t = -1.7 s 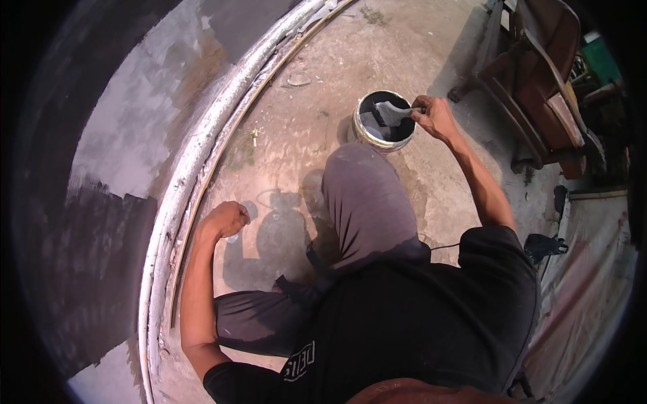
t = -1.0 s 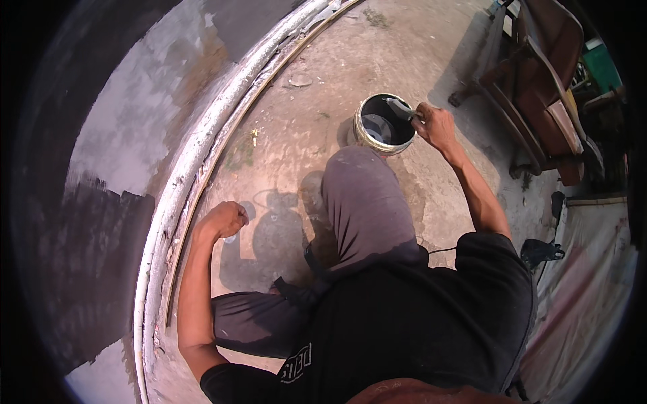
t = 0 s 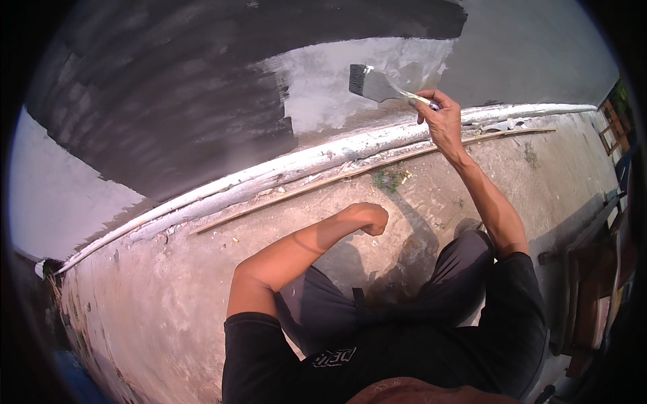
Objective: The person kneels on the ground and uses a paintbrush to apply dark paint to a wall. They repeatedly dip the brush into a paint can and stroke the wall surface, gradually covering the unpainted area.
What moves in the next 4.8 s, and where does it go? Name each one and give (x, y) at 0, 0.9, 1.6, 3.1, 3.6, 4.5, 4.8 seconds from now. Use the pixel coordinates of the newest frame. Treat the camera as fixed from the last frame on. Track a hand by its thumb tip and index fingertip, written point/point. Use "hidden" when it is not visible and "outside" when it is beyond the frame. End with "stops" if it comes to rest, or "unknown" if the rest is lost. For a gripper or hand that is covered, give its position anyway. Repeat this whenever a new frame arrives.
paintbrush: (382, 87) (347, 57) (413, 53) (491, 241) (505, 234) (513, 233) (499, 238)
left hand: (368, 229)/(365, 231) (357, 245)/(353, 245) (352, 244)/(355, 244) (358, 220)/(351, 219) (363, 224)/(358, 224) (370, 214)/(367, 221) (361, 213)/(356, 216)
right hand: (414, 102)/(415, 99) (344, 74)/(348, 77) (418, 66)/(421, 67) (499, 245)/(501, 240) (512, 245)/(514, 241) (520, 240)/(523, 236) (512, 240)/(512, 243)

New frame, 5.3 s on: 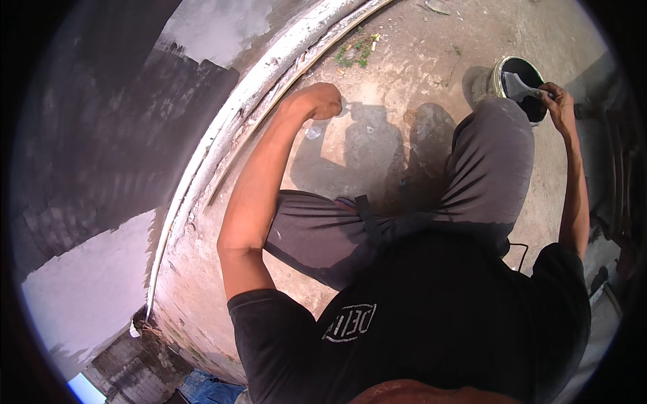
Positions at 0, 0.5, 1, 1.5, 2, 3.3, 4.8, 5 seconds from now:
paintbrush: (520, 89) (532, 78) (525, 83) (534, 78) (520, 93) outside (174, 5) outside
left hand: (329, 110)/(324, 113) (339, 105)/(345, 113) (339, 108)/(342, 115) (334, 112)/(326, 107) (336, 111)/(328, 112) (331, 131)/(328, 130) (336, 126)/(328, 125) (333, 126)/(326, 124)
right hand: (540, 93)/(539, 91) (547, 89)/(547, 79) (545, 87)/(544, 88) (549, 91)/(549, 85) (546, 101)/(544, 99) outside outside outside

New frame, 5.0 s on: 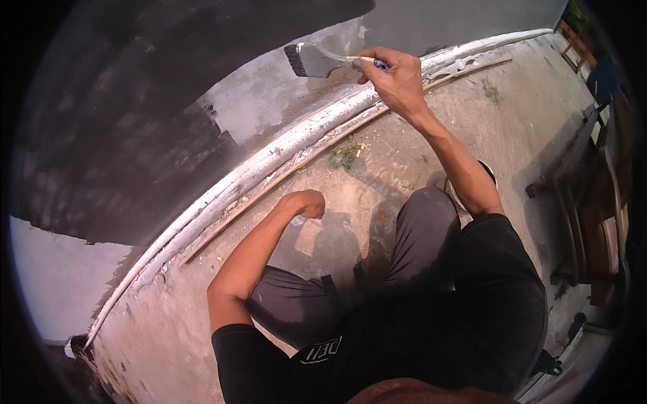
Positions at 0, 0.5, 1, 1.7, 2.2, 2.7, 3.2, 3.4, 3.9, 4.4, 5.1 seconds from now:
paintbrush: (321, 61) (488, 185) (473, 188) (473, 186) (490, 174) (472, 186) (486, 181) (472, 186) (483, 152) (391, 27) (330, 39)
left hand: (318, 215)/(313, 213) (324, 212)/(320, 212) (317, 208)/(315, 208) (318, 206)/(319, 208) (322, 205)/(320, 205) (323, 204)/(322, 204) (326, 206)/(321, 205) (325, 207)/(321, 206) (331, 210)/(326, 210) (318, 226)/(314, 229) (323, 224)/(317, 226)
right hand: (360, 63)/(359, 60) (504, 186)/(504, 184) (484, 190)/(484, 187) (493, 190)/(491, 188) (499, 188)/(501, 186) (492, 191)/(490, 187) (500, 191)/(500, 187) (494, 189)/(491, 188) (503, 164)/(502, 163) (398, 41)/(401, 39) (355, 49)/(355, 46)

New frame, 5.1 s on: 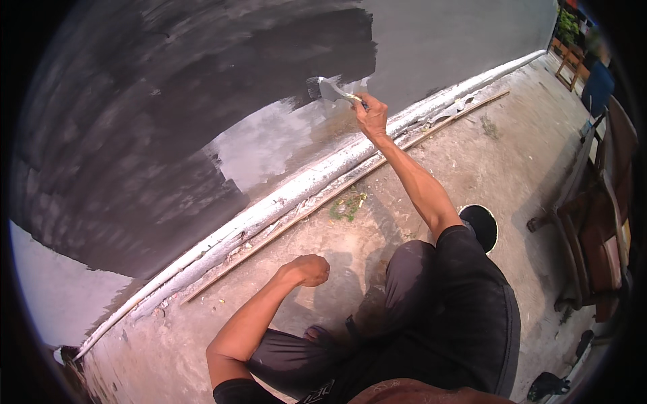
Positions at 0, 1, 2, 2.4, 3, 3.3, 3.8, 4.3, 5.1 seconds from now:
paintbrush: (332, 90) (380, 74) (469, 236) (485, 217) (472, 229) (484, 217) (472, 229) (484, 197) (232, 139)
left hand: (324, 276)/(318, 278) (324, 276)/(320, 275) (322, 264)/(319, 263) (324, 264)/(322, 263) (328, 263)/(324, 263) (325, 263)/(324, 263) (327, 265)/(324, 263) (338, 267)/(333, 268) (331, 309)/(330, 310)
right hand: (356, 100)/(356, 96) (395, 86)/(395, 83) (480, 234)/(481, 231) (493, 228)/(494, 227) (493, 228)/(490, 228) (495, 228)/(495, 225) (494, 232)/(492, 229) (505, 207)/(504, 203) (259, 140)/(259, 135)

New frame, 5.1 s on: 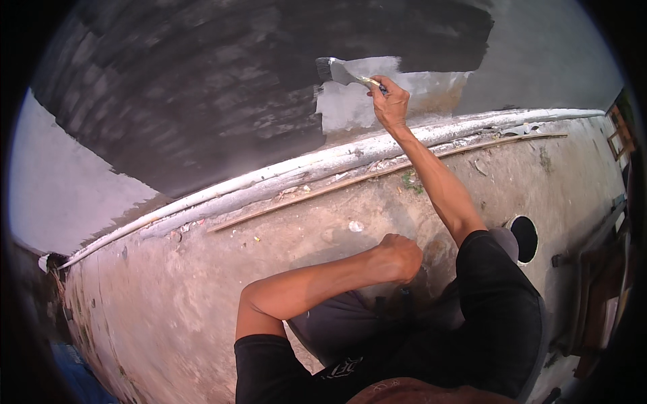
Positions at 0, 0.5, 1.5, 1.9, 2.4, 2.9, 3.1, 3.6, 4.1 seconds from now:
paintbrush: (344, 73) (382, 72) (376, 73) (279, 97) (545, 209) (510, 243) (513, 239) (527, 238) (527, 232)
left hand: (401, 269)/(396, 270) (391, 291)/(390, 289) (387, 306)/(385, 303) (388, 295)/(382, 289) (399, 251)/(390, 251) (387, 224)/(383, 225) (385, 224)/(382, 225) (393, 229)/(388, 229) (403, 225)/(400, 227)
right hand: (372, 83)/(372, 79) (379, 90)/(381, 87) (376, 90)/(381, 88) (302, 109)/(304, 104) (560, 213)/(559, 211) (519, 242)/(521, 239) (524, 244)/(524, 242) (537, 245)/(537, 244) (540, 237)/(539, 235)

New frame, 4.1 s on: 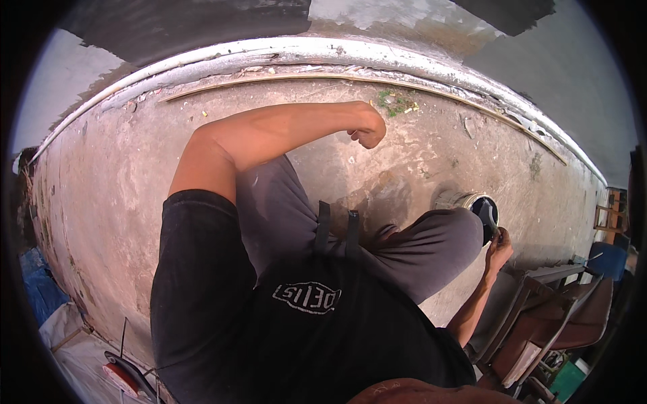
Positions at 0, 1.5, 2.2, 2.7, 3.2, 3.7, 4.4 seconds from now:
paintbrush: (488, 217) (485, 222) (494, 221) (481, 223) (515, 68) (442, 15) (475, 31)
left hand: (359, 140)/(355, 142) (350, 136)/(347, 132) (350, 137)/(347, 135) (348, 138)/(345, 140) (335, 144)/(328, 143) (322, 157)/(318, 154) (322, 159)/(315, 156)
right hand: (498, 230)/(498, 228) (494, 235)/(495, 231) (493, 239)/(494, 241) (497, 241)/(494, 240) (513, 86)/(514, 86) (444, 39)/(448, 34) (467, 44)/(472, 42)

